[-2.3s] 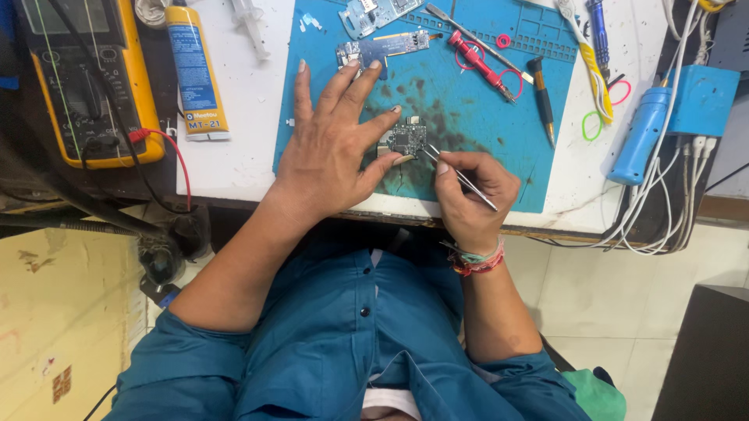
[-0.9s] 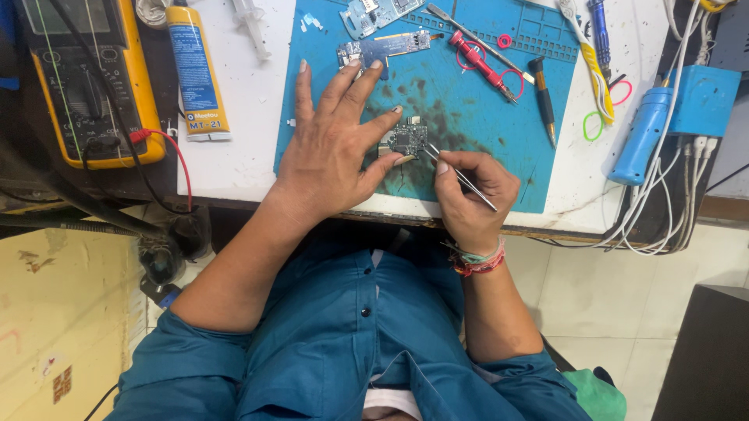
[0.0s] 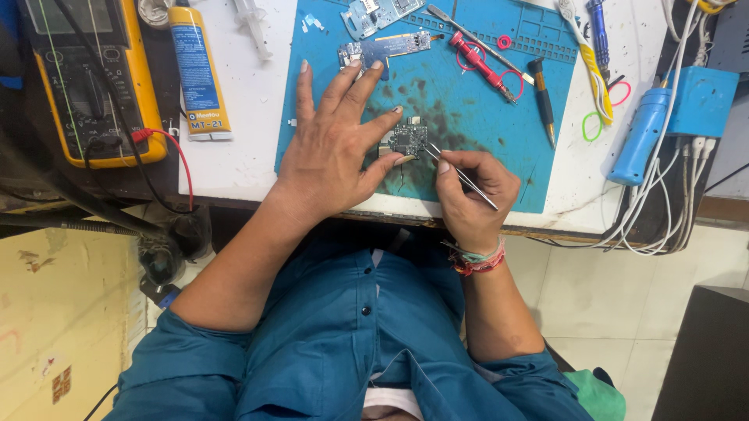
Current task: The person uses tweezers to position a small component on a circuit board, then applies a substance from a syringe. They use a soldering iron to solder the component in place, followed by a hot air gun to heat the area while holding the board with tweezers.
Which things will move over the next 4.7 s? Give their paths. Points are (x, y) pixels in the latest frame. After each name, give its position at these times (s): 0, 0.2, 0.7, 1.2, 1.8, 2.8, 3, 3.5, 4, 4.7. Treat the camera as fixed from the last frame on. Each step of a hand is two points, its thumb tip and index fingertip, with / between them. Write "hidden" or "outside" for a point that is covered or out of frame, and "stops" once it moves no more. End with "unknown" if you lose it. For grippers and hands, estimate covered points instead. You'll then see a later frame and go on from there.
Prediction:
metal tweezers: (462, 178) (462, 178) (460, 177) (460, 177) (461, 176) (461, 175) (461, 175) (460, 177) (457, 176) (478, 172)
right hand: (446, 161)/(446, 154) (445, 161)/(445, 154) (444, 160)/(444, 153) (443, 161)/(444, 154) (444, 161)/(445, 154) (445, 159)/(445, 152) (443, 159)/(445, 152) (443, 161)/(445, 153) (441, 162)/(443, 154) (463, 156)/(461, 147)

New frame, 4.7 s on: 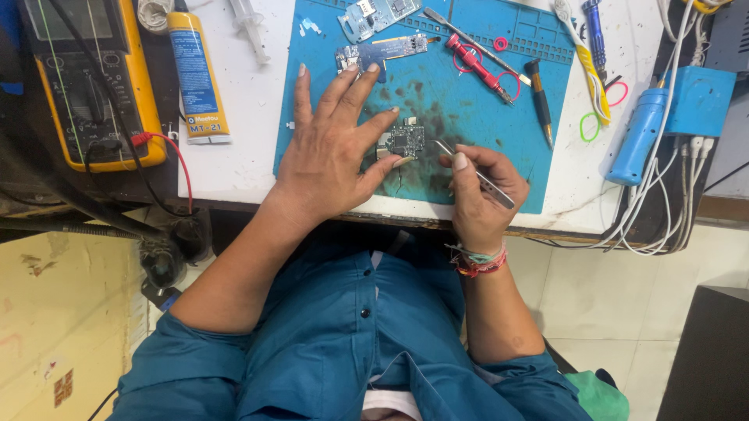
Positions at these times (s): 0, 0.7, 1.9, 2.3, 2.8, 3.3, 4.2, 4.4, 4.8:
metal tweezers: (477, 174) (477, 178) (475, 175) (485, 179) (473, 174) (470, 176) (478, 171) (475, 170) (459, 172)
clear plastic syringe: (243, 13) (243, 13) (249, 43) (371, 155) (376, 159) (376, 161) (352, 125) (319, 98) (286, 67)
left hand: (401, 162)/(394, 113) (403, 165)/(378, 162) (255, 51)/(247, 34) (378, 159)/(378, 138) (381, 166)/(383, 146) (381, 166)/(382, 150) (358, 134)/(352, 107) (303, 93)/(293, 69) (400, 165)/(394, 135)
right hand: (462, 158)/(460, 149) (468, 161)/(469, 149) (457, 160)/(470, 143) (467, 167)/(475, 154) (453, 169)/(456, 153) (448, 171)/(453, 155) (461, 166)/(469, 150) (457, 163)/(461, 150) (439, 160)/(445, 154)

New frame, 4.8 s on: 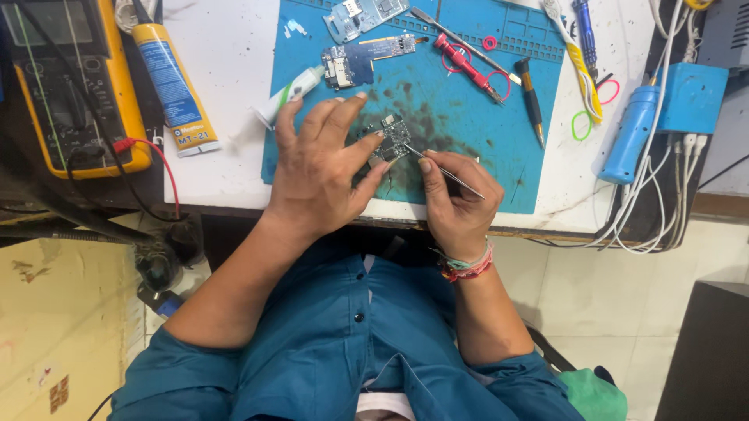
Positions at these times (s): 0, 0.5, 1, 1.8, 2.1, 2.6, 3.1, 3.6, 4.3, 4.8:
metal tweezers: (446, 172) (445, 170) (444, 169) (443, 171) (445, 172) (447, 186) (454, 189) (436, 173) (432, 181) (433, 181)
right hand: (425, 161)/(432, 154) (426, 159)/(433, 152) (427, 158)/(433, 151) (426, 158)/(431, 152) (427, 158)/(433, 153) (428, 171)/(431, 156) (463, 191)/(453, 159) (427, 176)/(437, 160) (424, 178)/(430, 171) (426, 179)/(430, 171)

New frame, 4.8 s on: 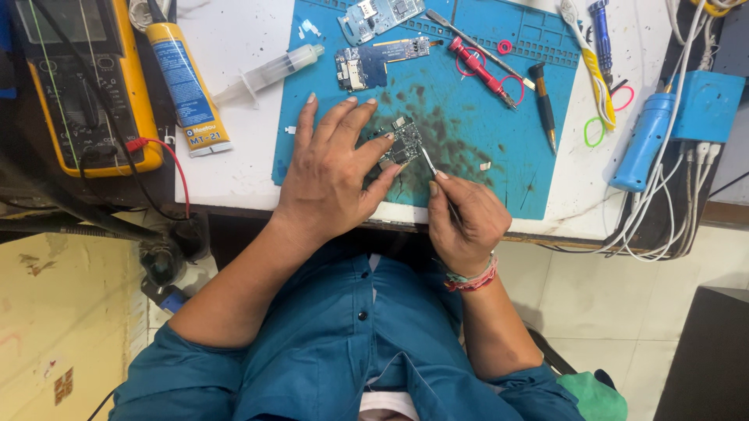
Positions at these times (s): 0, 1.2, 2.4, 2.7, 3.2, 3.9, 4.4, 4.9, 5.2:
metal tweezers: (444, 185) (447, 188) (511, 113) stops
corded soldering iron: hidden hidden hidden (425, 170) (465, 221) (460, 221) stops
left hand: (396, 170)/(388, 140) (394, 171)/(386, 139) (108, 114)/(77, 61) (378, 253)/(384, 202) (393, 178)/(387, 157) (395, 177)/(391, 163) stops
right hand: (435, 182)/(440, 175) (441, 185)/(446, 179) (421, 324)/(425, 337) (405, 199)/(446, 173) (447, 194)/(457, 186) (436, 188)/(446, 186) stops

